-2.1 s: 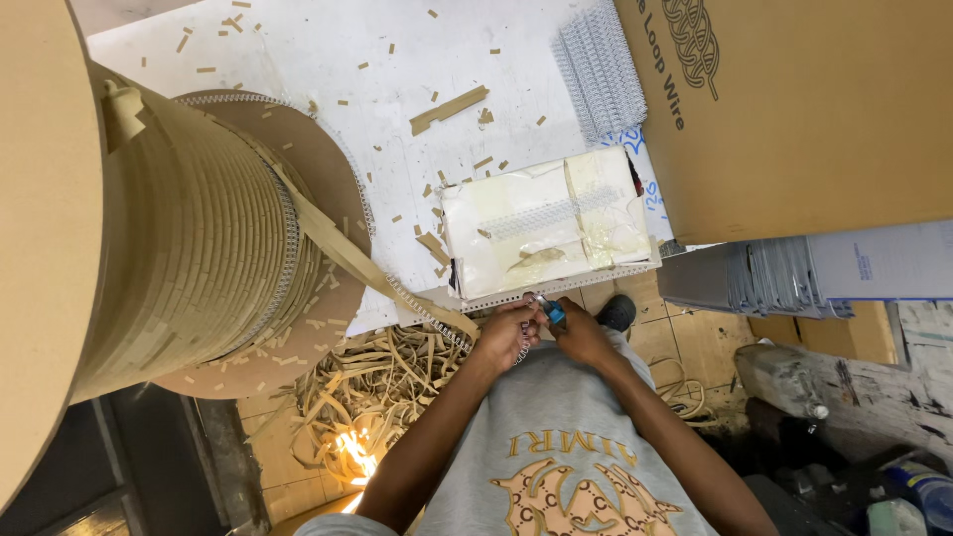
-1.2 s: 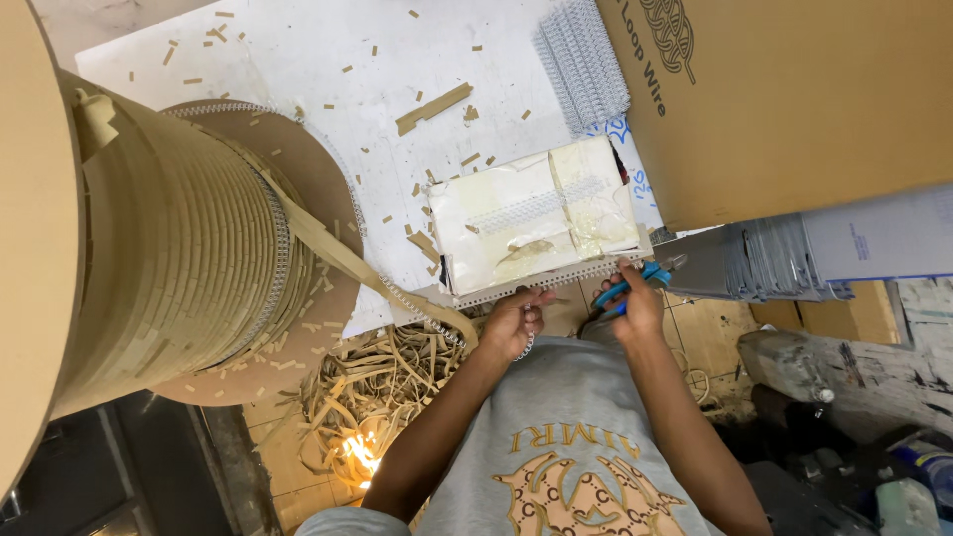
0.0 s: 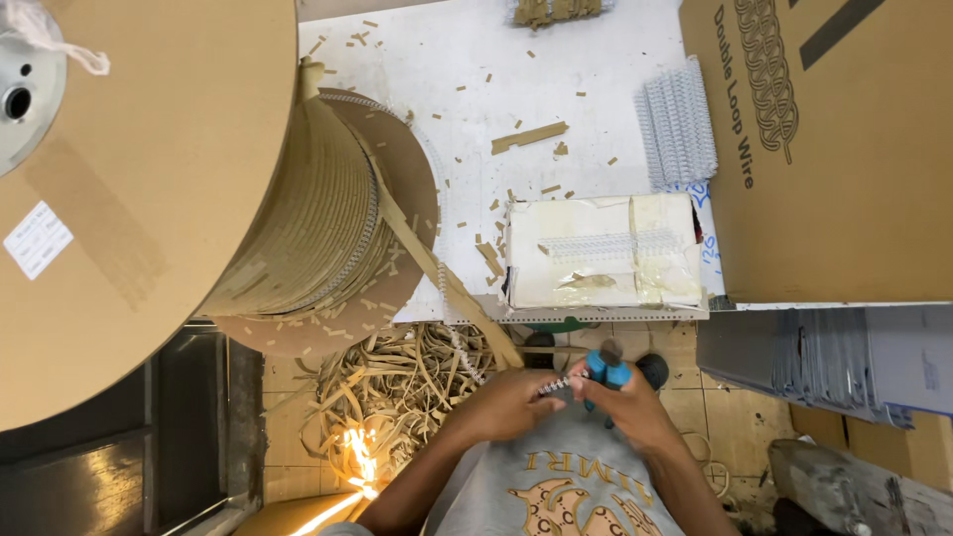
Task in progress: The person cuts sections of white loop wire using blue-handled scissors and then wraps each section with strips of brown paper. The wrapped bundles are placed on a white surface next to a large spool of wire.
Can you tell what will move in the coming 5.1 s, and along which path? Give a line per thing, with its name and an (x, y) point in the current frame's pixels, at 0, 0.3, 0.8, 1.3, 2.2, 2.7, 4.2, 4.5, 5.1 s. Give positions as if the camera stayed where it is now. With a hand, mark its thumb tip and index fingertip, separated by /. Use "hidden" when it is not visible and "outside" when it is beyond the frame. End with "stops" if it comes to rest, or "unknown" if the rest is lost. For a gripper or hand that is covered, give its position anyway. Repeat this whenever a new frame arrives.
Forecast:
blue-handled wire cutters: (605, 371) (639, 366) (612, 379) (645, 358) (702, 343) (693, 339) (599, 353) (696, 337) (704, 336)
long strand of white loop wire: (465, 357) (484, 298) (370, 314) (158, 344) (470, 355) (440, 330) stops
large cardboard wire spool: (238, 201) (238, 201) (238, 201) (247, 195) (289, 201) stops
long brown paper strip: (429, 265) (496, 330) (438, 240) stops
left hand: (565, 411)/(578, 387) (479, 300)/(505, 289) (400, 155)/(379, 291) (294, 466)/(330, 441) (576, 386)/(565, 401) (562, 337)/(554, 361) (592, 326)/(592, 338) (591, 332)/(583, 336) (592, 327)/(594, 329)
right hand: (577, 388)/(575, 388) (614, 368)/(599, 367) (595, 385)/(590, 388) (619, 368)/(612, 364) (676, 329)/(685, 337) (670, 322)/(677, 332) (580, 360)/(593, 376) (686, 320)/(672, 334) (685, 314)/(679, 330)

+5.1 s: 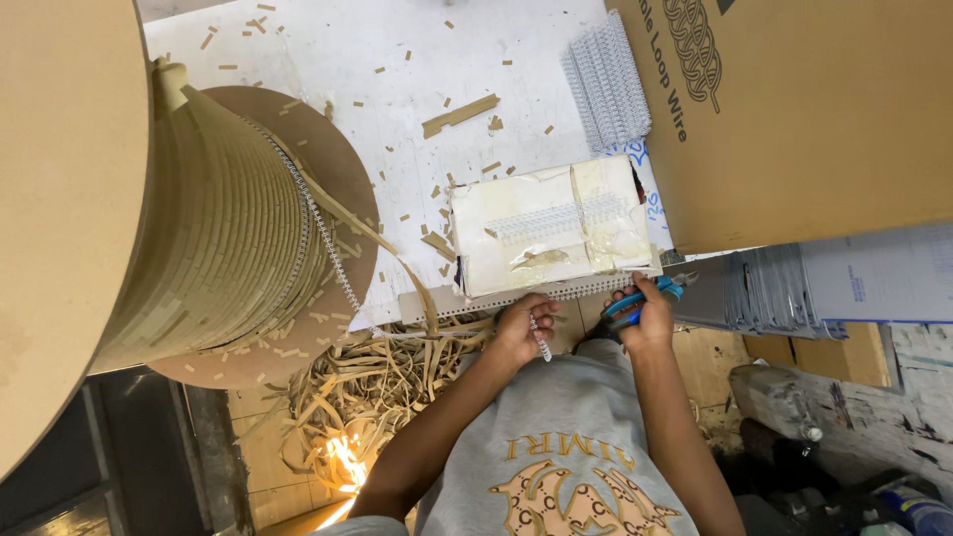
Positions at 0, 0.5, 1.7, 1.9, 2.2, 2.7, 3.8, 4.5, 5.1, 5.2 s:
blue-handled wire cutters: (658, 290) (668, 295) (603, 281) (589, 317) (641, 297) (659, 292) (554, 315) (644, 298) (667, 291) (670, 275)
left hand: (551, 300)/(554, 302) (551, 309)/(554, 311) (532, 275)/(530, 273) (570, 297)/(579, 320) (582, 336)/(583, 366) (546, 328)/(540, 345) (535, 307)/(545, 318) (548, 307)/(541, 310) (541, 314)/(547, 298) (525, 291)/(529, 270)
right hand: (638, 272)/(634, 288) (644, 286)/(644, 296) (571, 308)/(573, 291) (559, 331)/(561, 325) (625, 289)/(619, 303) (636, 283)/(639, 288) (546, 332)/(550, 328) (634, 282)/(621, 301) (641, 283)/(636, 288) (646, 270)/(637, 268)

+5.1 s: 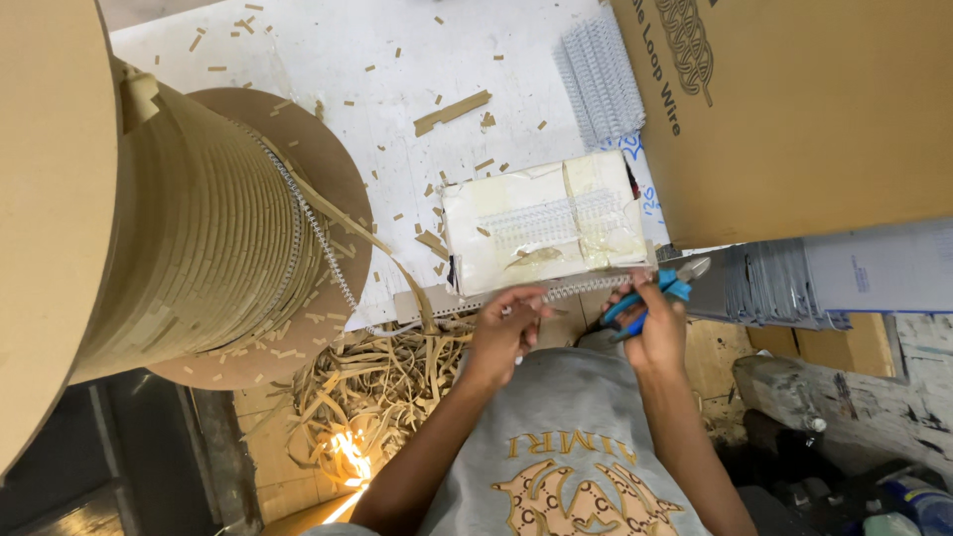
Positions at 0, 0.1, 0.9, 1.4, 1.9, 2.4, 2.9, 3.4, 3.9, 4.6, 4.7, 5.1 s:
blue-handled wire cutters: (663, 289) (665, 273) (599, 309) (654, 287) (655, 294) (554, 314) (549, 313) (572, 321) (655, 290) (665, 295) (670, 291) (642, 249)
short white loop wire section: (587, 286) (576, 268) hidden hidden hidden hidden hidden hidden hidden hidden hidden hidden
short white loop wire section: hidden hidden hidden hidden hidden hidden hidden (593, 284) (587, 286) (596, 305) (594, 310) (547, 210)
left hand: (535, 315)/(541, 298) (518, 292)/(522, 271) (570, 299)/(582, 329) (532, 338)/(536, 350) (531, 305)/(534, 331) (529, 305)/(538, 317) (530, 305)/(536, 318) (545, 303)/(538, 314) (544, 304)/(543, 307) (546, 327)/(554, 321) (543, 327)/(552, 316) (502, 268)/(501, 244)
right hand: (636, 282)/(632, 286) (640, 268)/(632, 267) (576, 325)/(578, 325) (627, 282)/(640, 283) (630, 287)/(632, 302) (545, 331)/(546, 321) (545, 333)/(548, 328) (553, 331)/(563, 345) (639, 274)/(633, 283) (639, 290)/(635, 298) (644, 284)/(639, 289) (629, 245)/(611, 244)

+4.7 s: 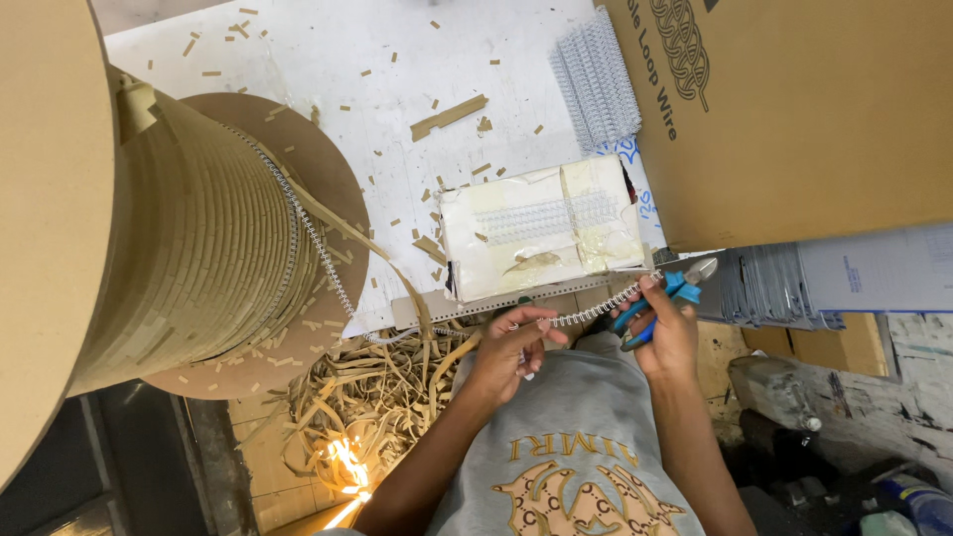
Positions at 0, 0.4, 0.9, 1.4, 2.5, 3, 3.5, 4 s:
blue-handled wire cutters: (672, 290) (644, 249) (570, 320) (664, 288) (601, 312) (548, 314) (550, 317) (648, 293)
short white loop wire section: (596, 310) (549, 210) hidden hidden hidden hidden hidden hidden
left hand: (545, 326)/(554, 316) (503, 268)/(502, 244) (560, 296)/(573, 319) (542, 341)/(541, 352) (527, 310)/(534, 327) (532, 314)/(538, 311) (547, 298)/(547, 314) (548, 306)/(544, 309)
right hand: (646, 283)/(640, 288) (631, 244)/(613, 243) (544, 350)/(544, 342) (633, 279)/(645, 282) (580, 316)/(581, 324) (540, 332)/(543, 323) (542, 338)/(553, 347) (634, 280)/(628, 296)

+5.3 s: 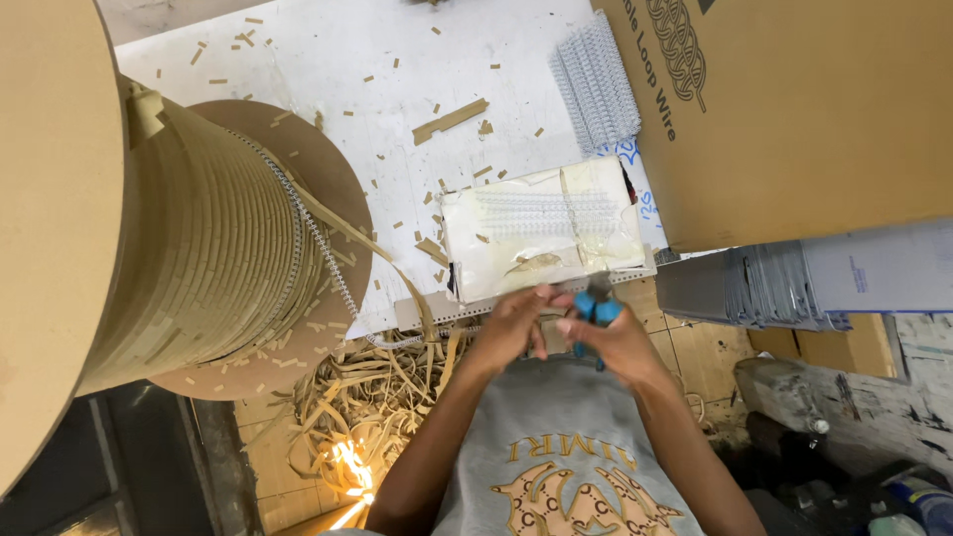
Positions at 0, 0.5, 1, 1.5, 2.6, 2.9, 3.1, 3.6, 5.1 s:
blue-handled wire cutters: (596, 308) (658, 292) (655, 291) (549, 322) (639, 298) (645, 299) (667, 299) (635, 255) (610, 317)
long strand of white loop wire: (405, 341) (413, 343) (413, 345) (415, 348) (419, 352) (418, 354) (415, 345) (414, 348) (420, 355)
short white loop wire section: hidden hidden hidden hidden (585, 290) (585, 299) (588, 300) (545, 225) hidden
left hand: (545, 293)/(563, 299) (549, 353)/(547, 358) (530, 312)/(530, 338) (527, 313)/(535, 325) (527, 304)/(531, 310) (543, 322)/(549, 320) (544, 319)/(548, 312) (498, 261)/(493, 237) (529, 316)/(534, 335)
right hand: (562, 325)/(564, 313) (627, 284)/(636, 288) (625, 283)/(633, 294) (541, 340)/(544, 332) (623, 280)/(616, 300) (626, 286)/(620, 301) (637, 290)/(638, 294) (610, 261)/(606, 244) (596, 323)/(593, 332)

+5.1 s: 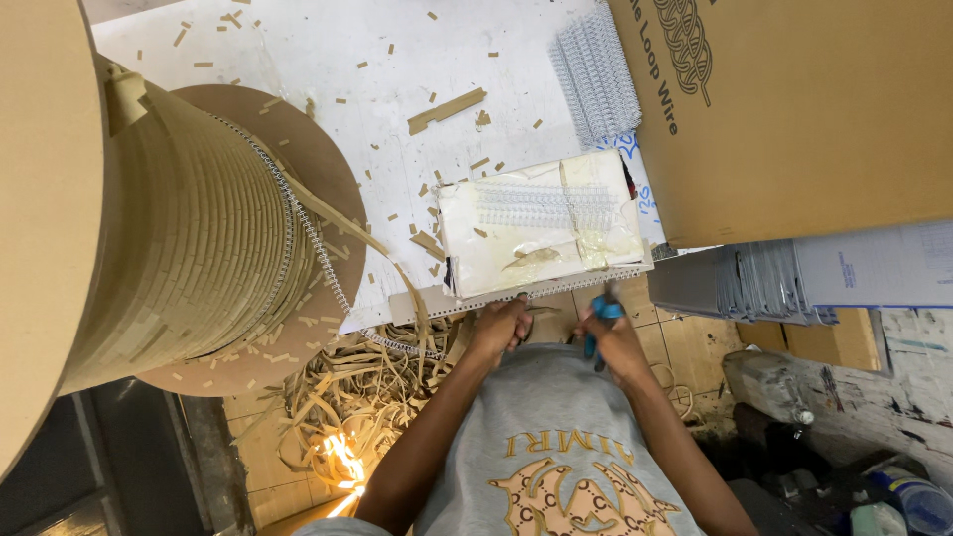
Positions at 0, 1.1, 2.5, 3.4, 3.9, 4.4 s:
blue-handled wire cutters: (605, 311) (623, 301) (649, 287) (583, 331) (655, 284) (650, 290)
left hand: (523, 310)/(528, 329) (542, 305)/(538, 310) (542, 317)/(546, 314) (569, 301)/(579, 334) (535, 341)/(539, 342) (527, 309)/(528, 336)
right hand: (590, 317)/(587, 327) (602, 292)/(597, 306) (630, 275)/(626, 289) (547, 357)/(554, 344) (627, 276)/(638, 282) (630, 280)/(628, 292)

